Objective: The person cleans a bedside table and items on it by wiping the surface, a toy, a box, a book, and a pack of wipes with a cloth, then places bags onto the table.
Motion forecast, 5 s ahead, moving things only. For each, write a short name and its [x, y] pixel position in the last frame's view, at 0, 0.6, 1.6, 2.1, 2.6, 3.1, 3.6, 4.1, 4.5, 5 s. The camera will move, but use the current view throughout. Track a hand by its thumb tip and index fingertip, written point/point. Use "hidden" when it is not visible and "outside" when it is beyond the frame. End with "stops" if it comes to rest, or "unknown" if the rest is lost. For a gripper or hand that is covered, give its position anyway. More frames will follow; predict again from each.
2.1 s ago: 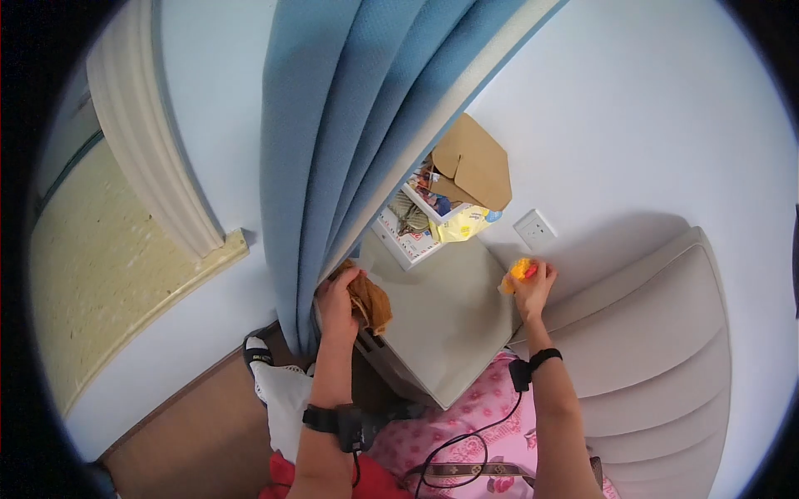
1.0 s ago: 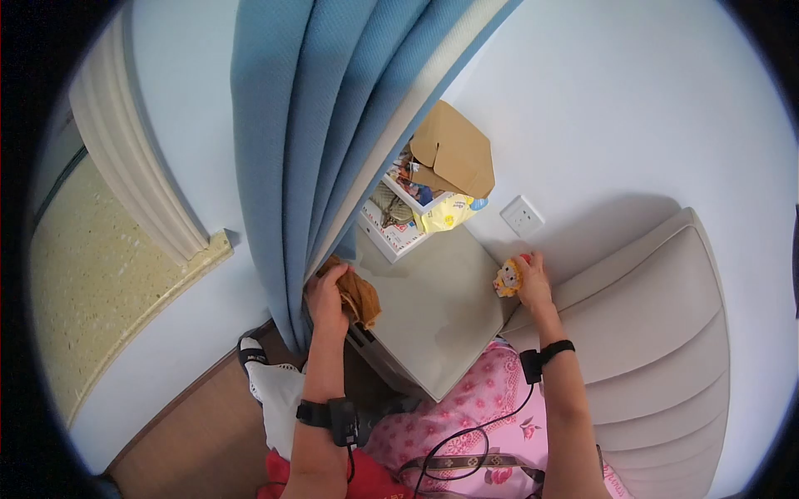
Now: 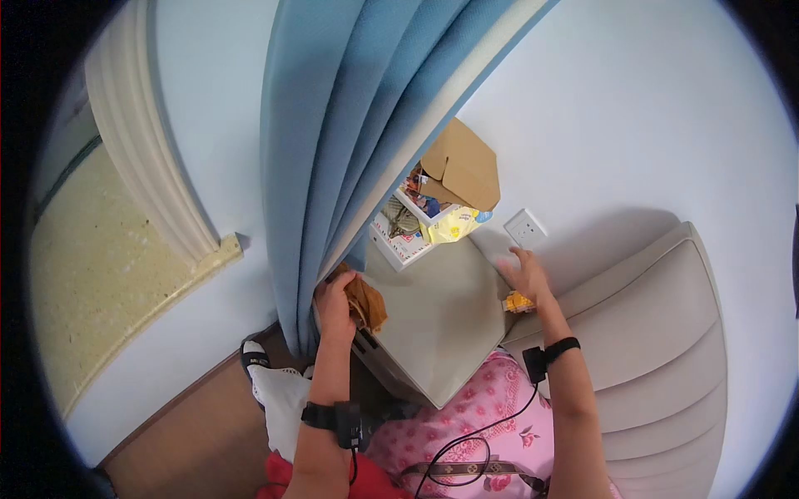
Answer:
brown cleaning cloth: [366, 302] [357, 305] [438, 444] [483, 418] [485, 416] [488, 415] [470, 379] [409, 386] [436, 327] [460, 362]
brown cardboard box: [461, 166] [464, 192] [460, 393] [451, 375] [476, 396] [461, 379] [439, 364] [442, 369] [423, 388] [428, 378]
left hand: [351, 272]/[346, 269] [342, 273]/[336, 269] [438, 398]/[434, 385] [429, 373]/[412, 356] [530, 441]/[539, 403] [456, 394]/[439, 369] [415, 375]/[400, 354] [415, 395]/[395, 365] [407, 389]/[394, 362] [401, 376]/[393, 361]
right hand: [501, 266]/[512, 249] [502, 217]/[487, 212] [435, 452]/[458, 419] [489, 412]/[488, 403] [507, 413]/[498, 395] [495, 413]/[491, 402] [467, 381]/[475, 364] [420, 404]/[421, 385] [436, 351]/[437, 333] [461, 373]/[465, 354]

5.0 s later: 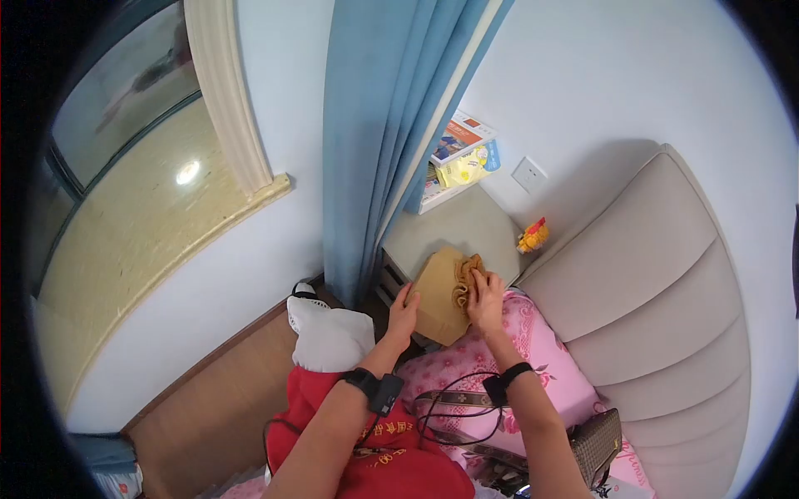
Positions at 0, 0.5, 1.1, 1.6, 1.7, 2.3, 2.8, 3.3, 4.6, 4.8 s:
brown cleaning cloth: [468, 279] [426, 267] [494, 303] [437, 244] [421, 272] [450, 262] [426, 301] [484, 303] [473, 254] [426, 297]
brown cardboard box: [441, 296] [447, 305] [447, 308] [445, 305] [450, 305] [441, 305] [426, 269] [449, 281] [429, 272] [425, 265]
left hand: [417, 294]/[412, 285] [420, 292]/[413, 286] [419, 294]/[413, 285] [437, 299]/[405, 273] [437, 301]/[407, 279] [429, 300]/[405, 287] [416, 287]/[410, 287] [428, 283]/[428, 273] [411, 288]/[442, 295] [402, 297]/[427, 290]
right hand: [470, 291]/[472, 271] [432, 274]/[431, 254] [494, 290]/[497, 291] [436, 247]/[438, 242] [419, 269]/[426, 266] [454, 256]/[458, 252] [426, 317]/[425, 304] [494, 292]/[495, 275] [456, 269]/[474, 250] [419, 318]/[426, 295]

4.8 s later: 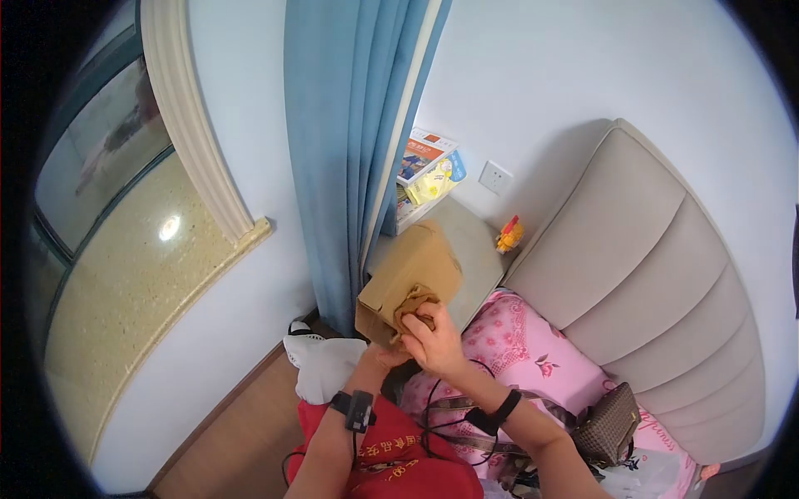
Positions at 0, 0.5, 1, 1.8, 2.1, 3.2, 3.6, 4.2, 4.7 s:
brown cleaning cloth: [413, 309] [441, 294] [428, 281] [478, 259] [457, 286] [482, 291] [428, 345] [485, 321] [479, 319]
brown cardboard box: [408, 281] [416, 279] [418, 263] [428, 302] [412, 323] [432, 286] [416, 276] [424, 299] [432, 299]
left hand: [392, 314]/[415, 304] [404, 307]/[427, 305] [405, 301]/[425, 294] [406, 310]/[428, 308] [405, 317]/[430, 330] [407, 298]/[430, 295] [406, 297]/[414, 288] [415, 308]/[402, 300] [413, 313]/[401, 309]
right hand: [411, 330]/[413, 307] [440, 293]/[446, 289] [413, 309]/[415, 289] [476, 255]/[478, 240] [456, 270]/[452, 271] [507, 268]/[487, 266] [440, 326]/[427, 320] [498, 302]/[485, 298] [425, 352]/[439, 311]

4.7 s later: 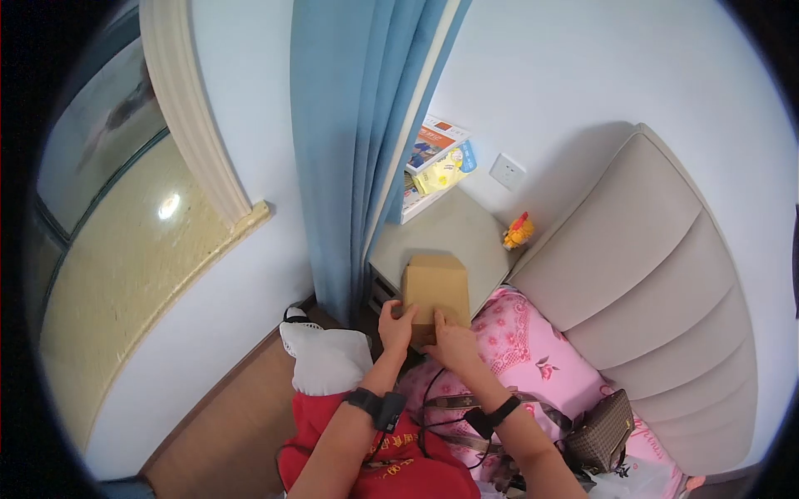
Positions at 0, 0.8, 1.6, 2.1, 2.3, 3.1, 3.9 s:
brown cleaning cloth: [484, 320] [474, 316] [414, 198] [414, 202] [424, 209] [455, 215] [376, 364]
brown cardboard box: [436, 294] [484, 257] [497, 268] stops
white and orange book: [433, 145] [433, 145] [433, 145] [433, 145] [433, 145] [463, 147] [422, 312]
left hand: [415, 308]/[402, 302] [408, 284]/[413, 286] [388, 259]/[394, 262] [387, 263]/[393, 265] [391, 261]/[397, 263] [397, 257]/[411, 261] [383, 351]/[392, 334]
right hand: [425, 350]/[443, 308] [458, 286]/[466, 255] [410, 168]/[403, 173] [407, 169]/[408, 176] [434, 180]/[423, 188] [466, 182]/[455, 190] [397, 362]/[388, 338]

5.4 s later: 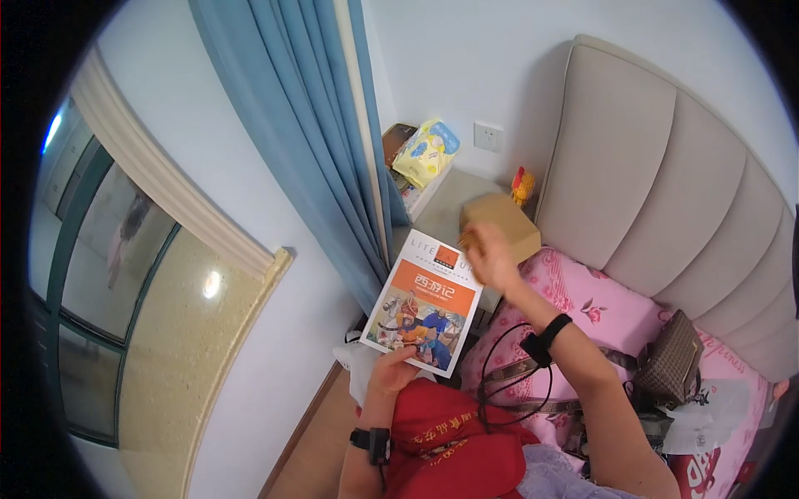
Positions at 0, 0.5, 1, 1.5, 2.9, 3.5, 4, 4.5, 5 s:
brown cleaning cloth: [469, 240] [498, 339] [501, 338] [422, 308] [475, 342] [481, 291] [471, 214] [412, 164] [439, 182]
white and orange book: [424, 302] [431, 293] [448, 287] [445, 300] [454, 277] [461, 229] [444, 151] [396, 128] [442, 201]
left hand: [411, 349]/[416, 324] [415, 351]/[414, 320] [451, 346]/[434, 303] [387, 337]/[418, 315] [454, 341]/[441, 301] [416, 255]/[423, 253] [415, 255]/[433, 255] [441, 249]/[450, 250] [448, 246]/[456, 248]
right hand: [472, 249]/[471, 230] [469, 321]/[458, 307] [470, 305]/[462, 298] [429, 322]/[409, 302] [456, 292]/[445, 297] [475, 247]/[466, 248] [451, 178]/[448, 176] [399, 138]/[396, 144] [421, 174]/[416, 153]

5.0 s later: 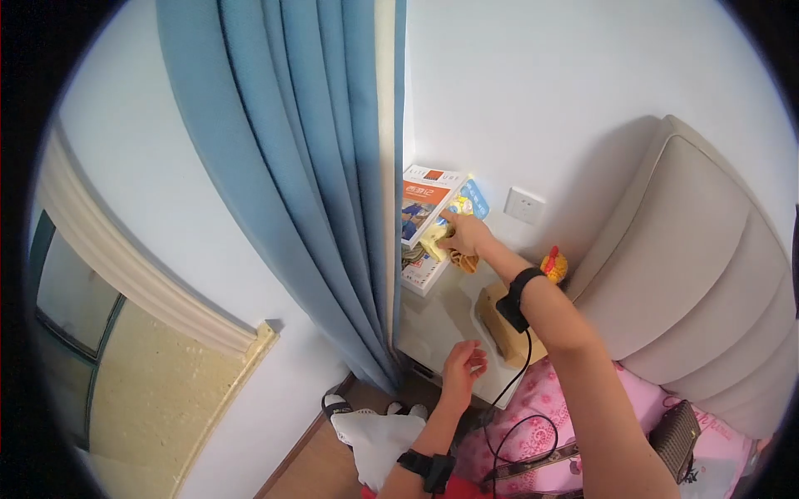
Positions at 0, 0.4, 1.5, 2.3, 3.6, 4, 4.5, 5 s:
brown cleaning cloth: [462, 257] [520, 275] [441, 446] [446, 430] [541, 386] [526, 440] [468, 436] [412, 439]
yellow and blue wipes pack: [458, 212] [483, 262] [439, 419] [430, 461] [459, 437] [475, 429] [431, 442] [452, 434]
left hand: [468, 345]/[476, 345] [454, 344]/[450, 331] [400, 420]/[424, 398] [430, 462]/[418, 419] [418, 449]/[434, 422] [435, 447]/[421, 416] [388, 443]/[431, 411] [398, 431]/[430, 414]
right hand: [442, 245]/[438, 216] [497, 247]/[493, 245] [459, 466]/[438, 459] [458, 445]/[449, 432] [539, 386]/[539, 370] [524, 401]/[500, 393] [454, 447]/[466, 423] [420, 462]/[408, 447]

